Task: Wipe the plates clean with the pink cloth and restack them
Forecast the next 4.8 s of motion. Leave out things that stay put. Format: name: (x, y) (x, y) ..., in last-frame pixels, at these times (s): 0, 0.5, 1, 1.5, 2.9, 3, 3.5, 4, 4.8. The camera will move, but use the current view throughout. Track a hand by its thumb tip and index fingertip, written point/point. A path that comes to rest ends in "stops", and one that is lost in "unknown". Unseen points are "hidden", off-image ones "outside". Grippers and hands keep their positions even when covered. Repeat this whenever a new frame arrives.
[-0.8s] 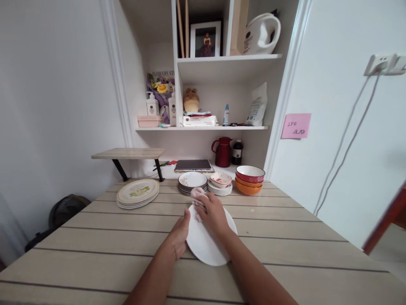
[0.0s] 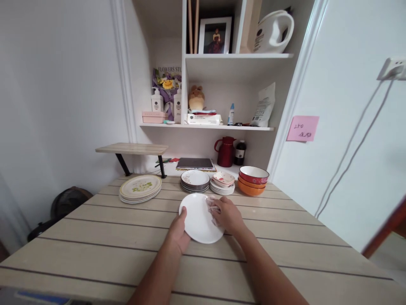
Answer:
plain white plate: (202, 218) (202, 217) (204, 219) (211, 225) (202, 216) (202, 216) (207, 222) (206, 223) (210, 228)
pink cloth: (213, 209) (192, 240) (217, 216) (196, 209) (209, 226) (213, 217) (211, 206) (211, 205) (192, 211)
left hand: (187, 207)/(193, 207) (187, 206)/(199, 209) (191, 207)/(198, 208) (184, 204)/(202, 204) (181, 204)/(195, 203) (187, 205)/(196, 204) (192, 204)/(204, 204) (185, 201)/(201, 202) (194, 206)/(202, 206)
right hand: (213, 212)/(211, 206) (192, 235)/(189, 231) (217, 212)/(214, 209) (198, 218)/(189, 210) (211, 235)/(203, 230) (216, 223)/(209, 221) (210, 208)/(208, 203) (213, 209)/(208, 200) (197, 219)/(188, 209)

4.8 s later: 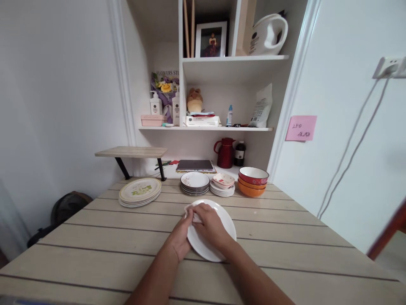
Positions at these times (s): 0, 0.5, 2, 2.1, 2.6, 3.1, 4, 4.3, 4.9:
plain white plate: (211, 230) (206, 227) (208, 229) (205, 229) (210, 232) (207, 232) (203, 229) (203, 239) (204, 224)
pink cloth: (192, 214) (205, 227) (195, 227) (199, 220) (196, 228) (207, 227) (206, 243) stops
left hand: (194, 209)/(202, 208) (191, 209)/(202, 210) (193, 211)/(201, 213) (193, 211)/(201, 212) (196, 215)/(200, 213) (197, 216)/(201, 215) (190, 210)/(200, 213) (192, 214)/(200, 217) (184, 205)/(187, 203)
right hand: (197, 222)/(188, 212) (208, 235)/(202, 229) (197, 230)/(194, 225) (201, 223)/(200, 219) (197, 232)/(195, 227) (205, 229)/(205, 225) (214, 207)/(205, 211) (212, 214)/(202, 216) (213, 211)/(206, 207)

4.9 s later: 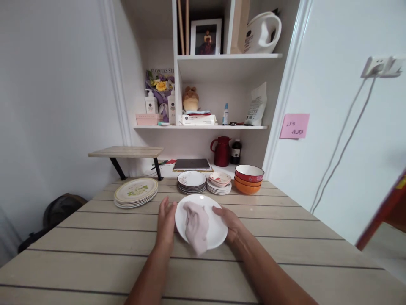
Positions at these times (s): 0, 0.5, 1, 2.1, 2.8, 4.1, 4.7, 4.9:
plain white plate: (201, 222) (200, 223) (197, 222) (188, 225) (187, 227) (190, 221) (191, 219) (189, 221)
pink cloth: (196, 225) (193, 232) (193, 213) (202, 219) (190, 212) (179, 219) (182, 216) (179, 220)
left hand: (180, 205)/(183, 202) (199, 219)/(199, 207) (192, 224)/(198, 211) (201, 229)/(210, 209) (192, 215)/(188, 209) (183, 227)/(179, 213) (179, 235)/(180, 210) (170, 238)/(178, 218)
right hand: (209, 209)/(203, 205) (208, 208)/(206, 203) (207, 210)/(198, 209) (208, 203)/(193, 207) stops

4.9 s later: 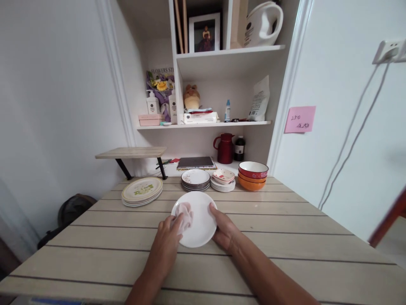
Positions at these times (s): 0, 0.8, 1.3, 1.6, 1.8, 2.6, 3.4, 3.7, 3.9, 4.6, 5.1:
pink cloth: (184, 217) (210, 223) (181, 214) (200, 204) (211, 218) (193, 203) (186, 209) (202, 205) (210, 214) (187, 209) (210, 213)
left hand: (176, 235)/(183, 215) (206, 233)/(214, 224) (179, 224)/(184, 214) (203, 213)/(205, 203) (211, 228)/(215, 214) (200, 215)/(200, 199) (194, 220)/(188, 205) (217, 216)/(205, 198) (226, 235)/(216, 209) (197, 220)/(186, 204) (224, 236)/(216, 209)

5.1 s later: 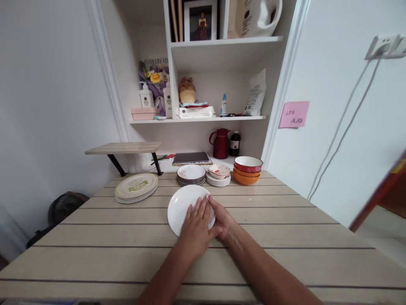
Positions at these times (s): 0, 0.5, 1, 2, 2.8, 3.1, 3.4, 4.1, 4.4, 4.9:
plain white plate: (192, 212) (189, 217) (194, 212) (198, 211) (197, 214) (196, 216) (195, 218) (195, 213) (195, 211) (218, 197)
pink cloth: (206, 208) (181, 213) (210, 209) (214, 210) (188, 198) (206, 202) (209, 221) (195, 201) (211, 212) (177, 205)
left hand: (219, 229)/(211, 203) (191, 228)/(183, 206) (223, 233)/(212, 204) (221, 223)/(212, 198) (200, 208)/(187, 191) (221, 222)/(209, 196) (220, 249)/(212, 218) (208, 212)/(197, 195) (217, 225)/(213, 204) (177, 209)/(176, 204)
right hand: (208, 195)/(194, 201) (203, 196)/(192, 202) (209, 194)/(197, 198) (211, 194)/(201, 197) (208, 195)/(198, 199) (208, 194)/(198, 198) (208, 195)/(197, 203) (208, 193)/(199, 198) (209, 194)/(200, 199) (230, 192)/(227, 192)

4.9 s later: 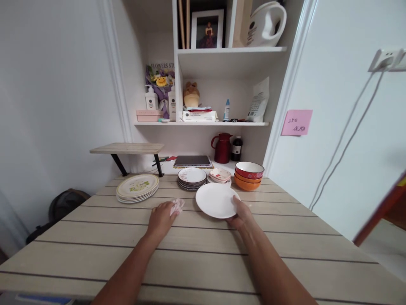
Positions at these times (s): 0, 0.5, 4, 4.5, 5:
plain white plate: (218, 201) (197, 200) (185, 173) stops
yellow-rimmed floral plate: (138, 186) (138, 186) (139, 187) (147, 190) (149, 193)
right hand: (230, 197)/(227, 196) (210, 192)/(206, 192) (153, 190)/(153, 193) (161, 190)/(160, 189) (169, 193)/(165, 184)

